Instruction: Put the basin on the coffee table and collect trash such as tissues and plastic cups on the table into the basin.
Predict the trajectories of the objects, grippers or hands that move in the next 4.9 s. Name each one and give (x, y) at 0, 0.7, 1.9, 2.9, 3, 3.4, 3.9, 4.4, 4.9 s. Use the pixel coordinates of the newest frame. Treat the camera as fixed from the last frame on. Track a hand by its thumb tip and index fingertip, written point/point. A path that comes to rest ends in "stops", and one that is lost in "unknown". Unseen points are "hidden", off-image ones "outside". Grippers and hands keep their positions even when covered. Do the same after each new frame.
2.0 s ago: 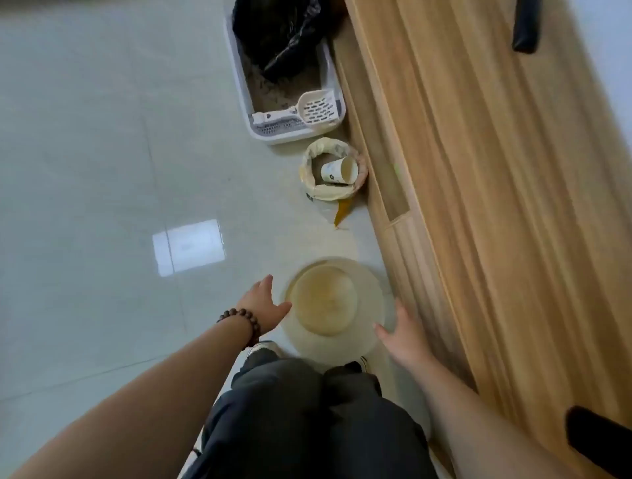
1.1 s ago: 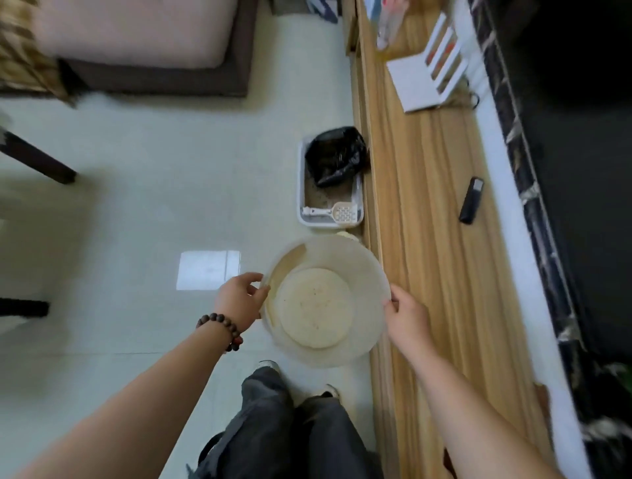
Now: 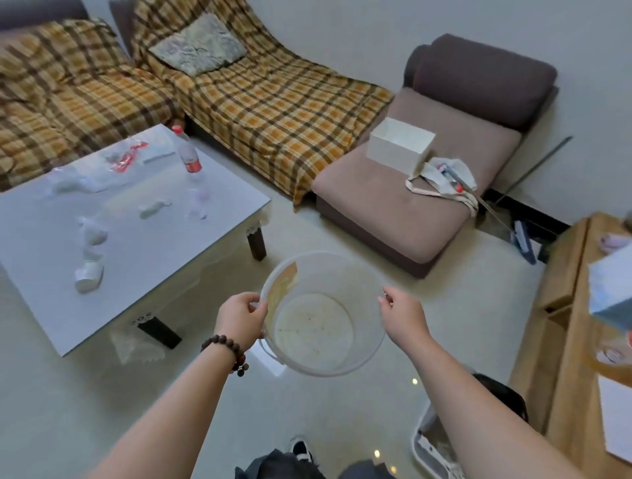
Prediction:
transparent plastic basin: (323, 313) (234, 196) (119, 192) (115, 167) (113, 165) (94, 168) (13, 220) outside outside
clear plastic cup with straw: (196, 203) (196, 203) (200, 212) (112, 176) (111, 185) (111, 205) (42, 257) outside outside
white paper cup: (88, 277) (88, 277) (88, 277) (88, 277) (88, 277) (88, 277) (88, 277) (88, 277) (66, 266)
left hand: (265, 299)/(270, 303) (188, 208)/(194, 216) (73, 198)/(71, 205) (75, 173)/(70, 183) (74, 171)/(69, 181) (51, 176)/(44, 187) outside outside outside
right hand: (383, 298)/(382, 308) (265, 171)/(260, 175) (193, 188)/(179, 179) (119, 144)/(108, 135) (116, 154)/(104, 146) (108, 159)/(89, 146) (94, 193)/(80, 182) (90, 263)/(62, 259) (70, 267)/(54, 262)

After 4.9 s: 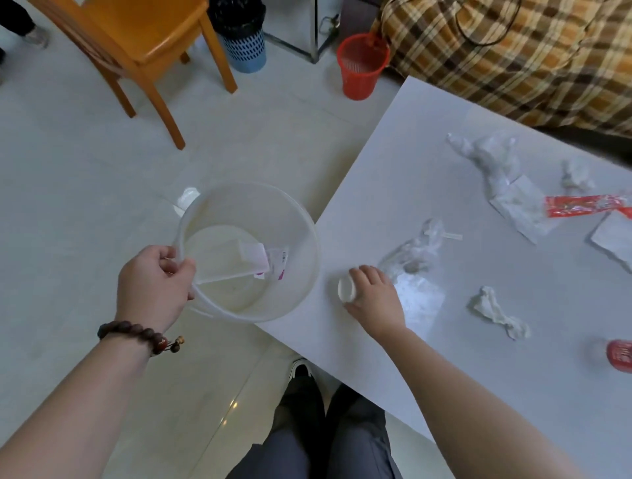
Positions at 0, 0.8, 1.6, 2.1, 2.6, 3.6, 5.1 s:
transparent plastic basin: (249, 253) (335, 235) (337, 223) (382, 222) (396, 234) (431, 261) (382, 237)
clear plastic cup with straw: (242, 262) (321, 236) (331, 220) (356, 228) (386, 238) (431, 266) (386, 232)
white paper cup: (351, 288) (331, 271) (338, 248) (377, 265) (379, 280) (436, 302) (396, 269)
crumpled thin plastic bag: (415, 253) (415, 253) (411, 251) (341, 222) (338, 262) (384, 298) (346, 273)
twisted white tissue: (499, 313) (499, 313) (499, 313) (499, 313) (499, 313) (490, 266) (349, 247)
small clear straw wrapper: (451, 236) (451, 236) (451, 236) (451, 236) (451, 236) (451, 236) (430, 241)
left hand: (191, 257)/(182, 253) (274, 240)/(263, 232) (289, 225)/(274, 221) (321, 231)/(311, 219) (337, 229)/(322, 221) (393, 277)/(371, 272) (347, 259)/(325, 257)
right hand: (349, 300)/(351, 272) (409, 257)/(435, 221) (441, 248)/(435, 239) (383, 226)/(377, 203) (470, 285)/(492, 249) (526, 288)/(514, 278) (452, 242)/(442, 241)

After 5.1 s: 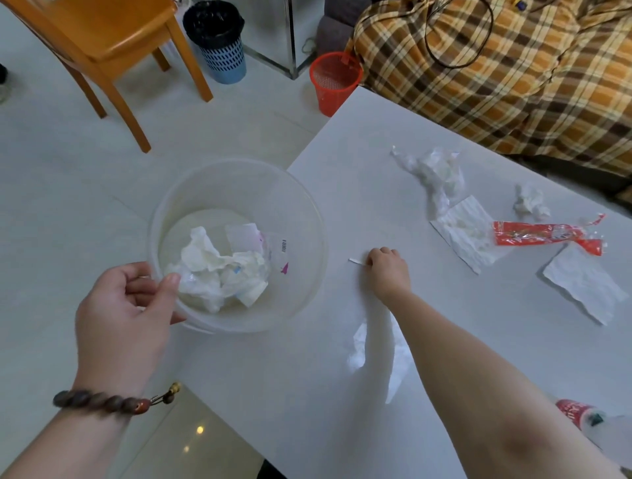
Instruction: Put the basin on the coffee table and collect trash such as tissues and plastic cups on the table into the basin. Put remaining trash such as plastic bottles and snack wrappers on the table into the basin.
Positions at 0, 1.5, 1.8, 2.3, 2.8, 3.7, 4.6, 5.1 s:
transparent plastic basin: (238, 246) (523, 469) outside outside (479, 411) outside outside outside
twisted white tissue: (215, 257) (434, 441) outside outside (463, 453) outside outside outside
plastic bottle with red cap: (597, 425) (597, 425) (597, 425) (597, 425) (597, 425) (597, 425) (619, 443) outside
left hand: (166, 268)/(148, 265) (405, 438)/(374, 400) outside/(497, 464) outside outside/(393, 473) outside outside outside
right hand: (381, 264)/(372, 263) outside outside outside outside outside outside unknown

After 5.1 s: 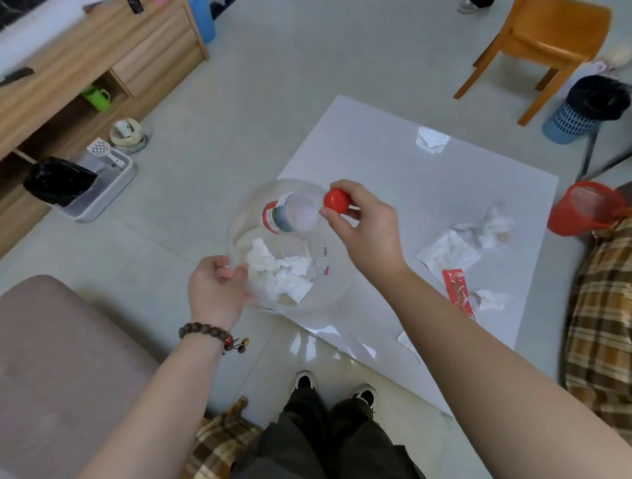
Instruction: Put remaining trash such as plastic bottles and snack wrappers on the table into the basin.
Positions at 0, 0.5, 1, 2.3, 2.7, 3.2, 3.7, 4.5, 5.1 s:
transparent plastic basin: (291, 247) (313, 261) (349, 244) (410, 279) (424, 288) (380, 315) (358, 329) (397, 330) (398, 318)
plastic bottle with red cap: (301, 209) (311, 231) (343, 215) (375, 254) (384, 260) (341, 289) (324, 301) (358, 289) (354, 291)
small crumpled white tissue: (490, 300) (490, 300) hidden (483, 296) (456, 273) (405, 336) (382, 349) hidden hidden
flat white tissue: (407, 343) (407, 343) (407, 343) (407, 343) (407, 343) (407, 343) (419, 332) (394, 350) (394, 331)
left hand: (241, 263)/(229, 262) (263, 268)/(255, 260) (303, 246)/(292, 241) (393, 307)/(372, 311) (402, 320)/(385, 320) (360, 357)/(340, 360) (334, 372)/(318, 374) (365, 374)/(347, 371) (392, 362)/(371, 370)
right hand: (325, 209)/(331, 187) (335, 230)/(349, 199) (458, 297)/(481, 268) (490, 298)/(484, 292) (467, 283)/(461, 278) (450, 325)/(443, 301) (435, 328)/(426, 329) (404, 344)/(394, 321) (479, 316)/(457, 309)

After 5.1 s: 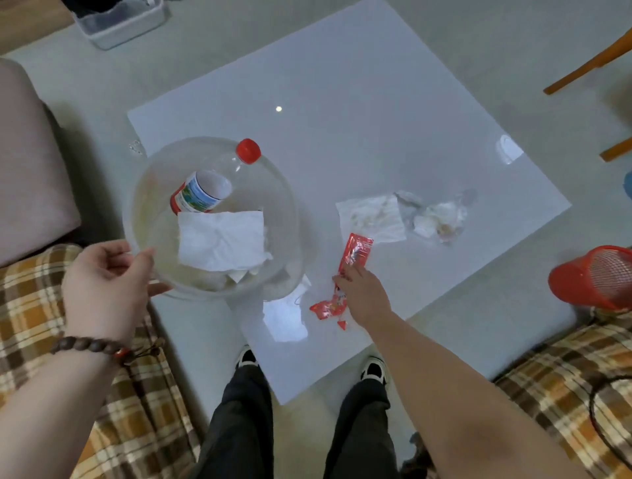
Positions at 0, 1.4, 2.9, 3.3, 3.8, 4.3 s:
transparent plastic basin: (214, 218) (296, 239) (347, 245) (337, 237) (330, 230) (357, 219)
plastic bottle with red cap: (212, 181) (274, 203) (306, 208) (297, 204) (303, 196) (333, 180)
flat white tissue: (221, 240) (317, 261) (363, 291) hidden hidden hidden
red snack wrapper: (348, 272) (273, 258) (327, 300) (327, 292) (323, 277) (346, 259)
stained white tissue: (371, 219) (371, 219) (296, 264) (337, 253) (341, 242) (367, 231)
clear plastic bag with white scraps: (438, 219) (438, 219) (438, 219) (438, 219) (423, 224) (429, 181)
left hand: (148, 242)/(142, 248) (251, 291)/(234, 296) (325, 319)/(316, 324) (315, 306)/(296, 315) (313, 287)/(293, 299) (334, 268)/(317, 274)
right hand: (350, 291)/(336, 273) (437, 219)/(434, 200) (341, 269)/(331, 275) (365, 233)/(342, 219) (444, 227)/(427, 202) (463, 163)/(454, 153)

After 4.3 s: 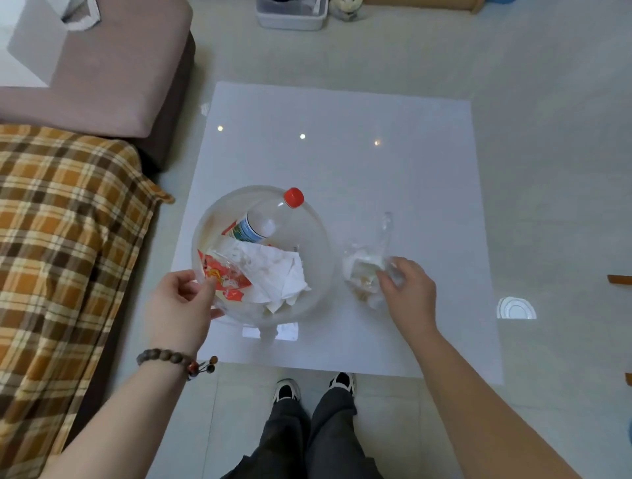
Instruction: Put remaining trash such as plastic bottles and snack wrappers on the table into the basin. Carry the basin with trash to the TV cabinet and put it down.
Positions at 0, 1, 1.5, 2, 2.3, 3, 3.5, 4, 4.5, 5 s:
transparent plastic basin: (262, 256) (307, 284) (392, 333) outside outside outside outside outside outside outside
plastic bottle with red cap: (264, 217) (317, 238) (419, 290) outside outside outside outside outside outside outside
red snack wrapper: (223, 276) (249, 296) (326, 320) (563, 360) outside outside outside outside outside outside
stained white tissue: (267, 270) (266, 268) (354, 299) (577, 340) outside outside outside outside outside outside
clear plastic bag with white scraps: (366, 271) (276, 432) outside outside outside outside outside outside outside outside
left hand: (212, 276)/(199, 272) (230, 293)/(227, 288) (311, 309)/(313, 304) (550, 342)/(551, 347) outside outside outside outside outside outside
right hand: (383, 273)/(384, 261) (404, 274)/(432, 243) (505, 356)/(482, 352) outside outside outside outside outside outside outside

